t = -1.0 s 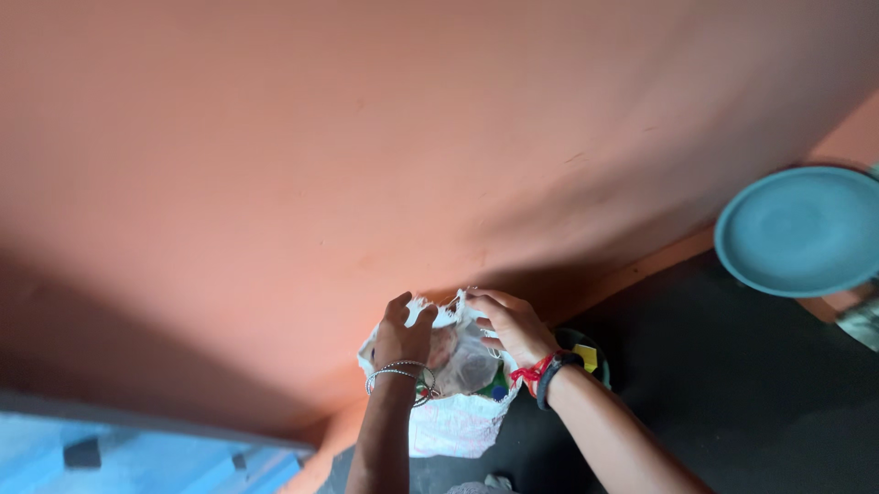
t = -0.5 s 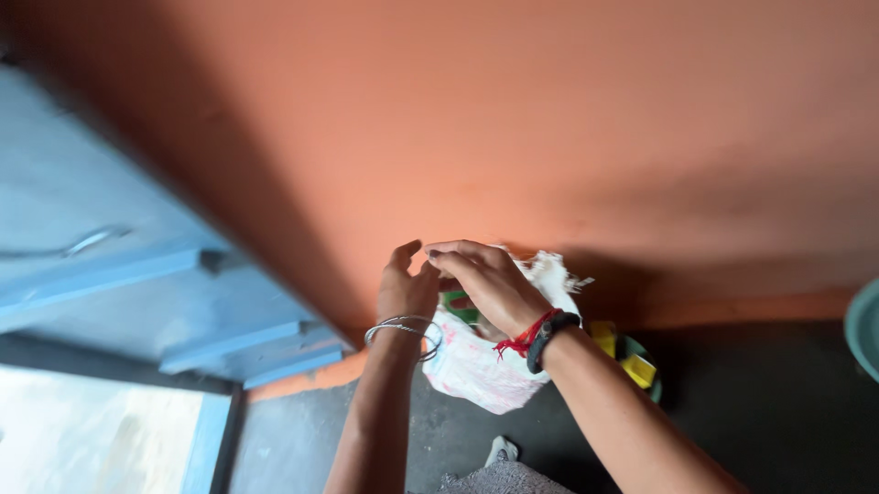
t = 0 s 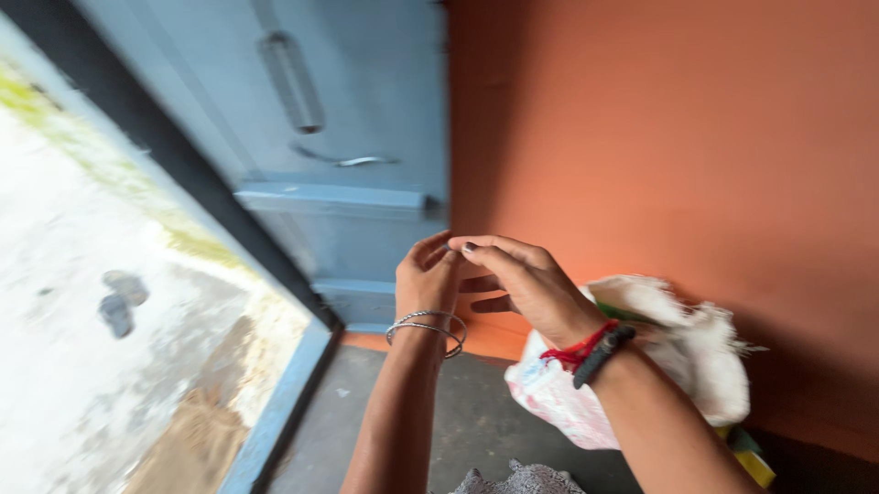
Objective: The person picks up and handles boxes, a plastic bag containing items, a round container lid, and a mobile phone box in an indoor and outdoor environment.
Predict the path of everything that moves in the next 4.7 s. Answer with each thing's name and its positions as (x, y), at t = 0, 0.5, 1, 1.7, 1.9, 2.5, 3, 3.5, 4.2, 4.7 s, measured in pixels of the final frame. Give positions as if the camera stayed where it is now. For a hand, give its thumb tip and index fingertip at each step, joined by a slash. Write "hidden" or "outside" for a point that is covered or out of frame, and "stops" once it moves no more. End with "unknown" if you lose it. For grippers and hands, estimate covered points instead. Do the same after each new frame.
left hand: (454, 249)/(446, 233) (249, 285)/(260, 286) (55, 285)/(58, 296) outside outside outside outside outside outside outside
right hand: (480, 249)/(455, 247) (223, 261)/(226, 260) (42, 257)/(48, 250) outside outside outside outside outside outside outside

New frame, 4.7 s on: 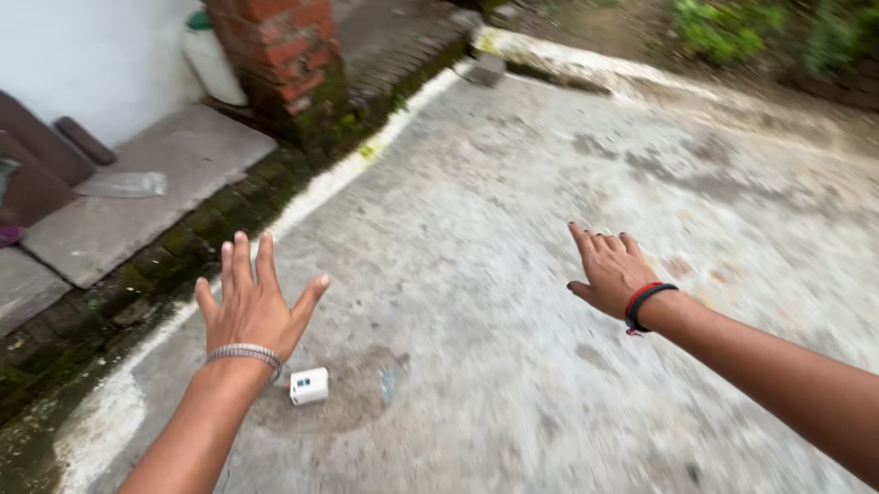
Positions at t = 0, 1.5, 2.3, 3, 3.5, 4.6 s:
white mobile phone box: (309, 386) (309, 386) (304, 386) (293, 363) (218, 308) outside
left hand: (326, 278)/(263, 233) (308, 329)/(267, 332) (329, 382)/(309, 397) (299, 358)/(298, 379) (238, 297)/(223, 329) outside
right hand: (572, 288)/(577, 224) (331, 304)/(321, 301) (297, 375)/(307, 384) (290, 351)/(300, 347) (232, 279)/(231, 294) outside

